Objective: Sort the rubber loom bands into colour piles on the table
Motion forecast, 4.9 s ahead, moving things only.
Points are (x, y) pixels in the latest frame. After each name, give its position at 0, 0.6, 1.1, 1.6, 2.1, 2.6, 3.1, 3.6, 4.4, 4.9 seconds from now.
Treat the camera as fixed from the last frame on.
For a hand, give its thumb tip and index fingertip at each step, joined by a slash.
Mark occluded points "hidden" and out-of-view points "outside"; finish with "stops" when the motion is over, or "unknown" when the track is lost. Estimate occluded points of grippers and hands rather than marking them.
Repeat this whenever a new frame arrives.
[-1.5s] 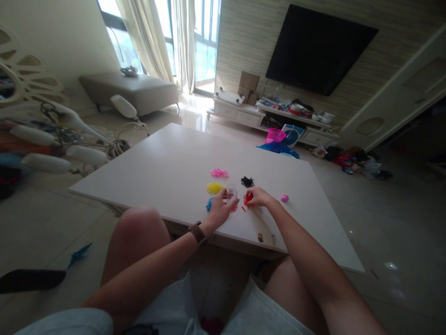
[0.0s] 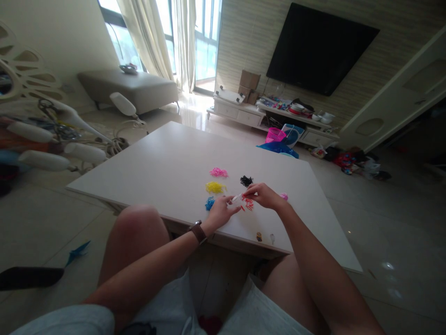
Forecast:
small clear bottle: (234, 202) (234, 202) (235, 202) (234, 201) (228, 190) (221, 188) (221, 188) (222, 189) (223, 190) (223, 193)
red loom bands: (247, 199) (245, 200) (244, 200) (244, 199) (246, 206) (246, 206) (246, 206) (244, 208) stops
left hand: (240, 207)/(240, 200) (241, 208)/(240, 201) (240, 207)/(241, 199) (240, 205)/(239, 199) (236, 193)/(230, 189) (228, 187)/(223, 186) (228, 188)/(224, 186) (230, 190)/(225, 187) stops
right hand: (245, 197)/(242, 199) (245, 197)/(244, 199) (244, 195)/(245, 194) (245, 189)/(241, 191) (246, 190)/(244, 193) (239, 199)/(235, 199) (235, 202)/(229, 204) (245, 207)/(244, 210) (243, 211)/(243, 211) (245, 213)/(242, 212)

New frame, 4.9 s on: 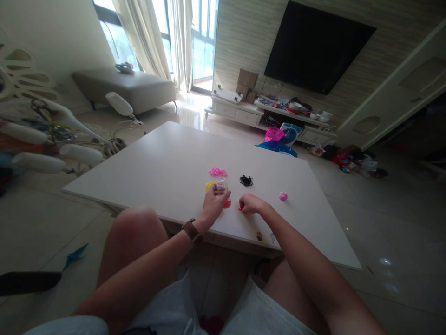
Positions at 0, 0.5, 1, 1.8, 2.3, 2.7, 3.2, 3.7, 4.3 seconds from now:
small clear bottle: (223, 193) (224, 193) (234, 197) (235, 199) (233, 194) (234, 196) stops
red loom bands: (241, 208) (245, 206) (247, 200) (248, 201) (247, 206) (246, 205) (249, 202) stops
left hand: (230, 191)/(225, 189) (230, 192)/(226, 189) (236, 204)/(236, 197) (237, 206)/(237, 198) (237, 202)/(233, 196) (237, 205)/(235, 199) (236, 206)/(235, 196) (237, 207)/(237, 194) (239, 206)/(238, 198)
right hand: (245, 213)/(241, 212) (246, 207)/(244, 208) (245, 193)/(245, 192) (245, 192)/(245, 192) (249, 211)/(247, 211) (248, 209)/(247, 211) (253, 198)/(254, 199) (249, 194)/(250, 192) (252, 192)/(252, 192)

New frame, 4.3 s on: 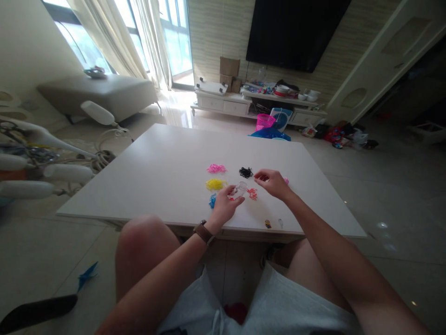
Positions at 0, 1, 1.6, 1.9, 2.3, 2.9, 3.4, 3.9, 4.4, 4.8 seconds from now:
red loom bands: (253, 193) (252, 191) (251, 192) (250, 191) (252, 192) (252, 192) (251, 185) (249, 185) (248, 185) (246, 187)
right hand: (254, 182)/(254, 183) (254, 189)/(254, 189) (250, 190)/(248, 192) (250, 192)/(251, 192) (253, 182)/(251, 183) (253, 194)/(251, 195) (255, 185)/(252, 185) (247, 184)/(248, 181) (246, 185)/(248, 182) (245, 187)/(245, 186)

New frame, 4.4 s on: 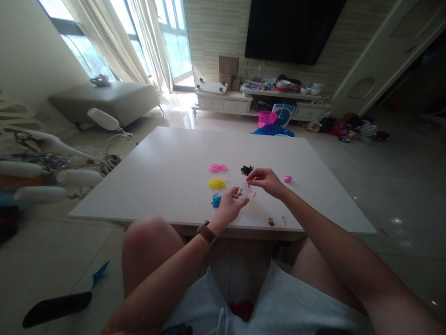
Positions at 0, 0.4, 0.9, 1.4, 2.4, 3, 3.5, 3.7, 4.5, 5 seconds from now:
red loom bands: (249, 183) (247, 185) (254, 195) (252, 190) (248, 185) (246, 190) (244, 193) (246, 195) hidden hidden
blue loom bands: (216, 200) (216, 200) (216, 200) (216, 200) (216, 200) (216, 200) (226, 201) (225, 199) (230, 185) (231, 189)
left hand: (248, 199)/(244, 195) (248, 199)/(244, 196) (248, 199)/(244, 196) (248, 199)/(244, 196) (250, 199)/(244, 198) (250, 198)/(245, 193) (223, 199)/(224, 194) (224, 200)/(225, 198) (235, 185)/(237, 184) (237, 190)/(238, 189)
right hand: (247, 183)/(249, 180) (246, 185)/(246, 185) (253, 191)/(249, 185) (251, 193)/(249, 195) (247, 187)/(249, 184) (245, 190)/(242, 183) (246, 184)/(248, 179) (246, 186)/(247, 182) (238, 192)/(237, 183) (236, 195)/(237, 188)

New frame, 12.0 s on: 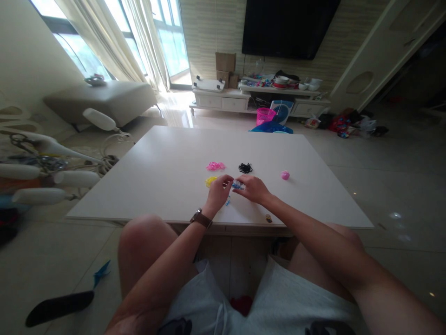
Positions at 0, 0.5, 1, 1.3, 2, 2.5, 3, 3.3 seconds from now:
blue loom bands: (236, 185) (242, 184) (242, 187) (226, 195) (228, 193) (231, 191) stops
left hand: (232, 182)/(234, 182) (226, 185)/(229, 182) (223, 199)/(228, 198) (219, 198)/(224, 194) (221, 192)/(225, 192) (229, 191)/(235, 190) (233, 189)/(235, 189) (233, 188)/(236, 188)
right hand: (234, 189)/(235, 183) (240, 173)/(244, 170) (237, 178)/(240, 175) (235, 184)/(237, 179) (237, 190)/(238, 184) (236, 194)/(235, 187) stops

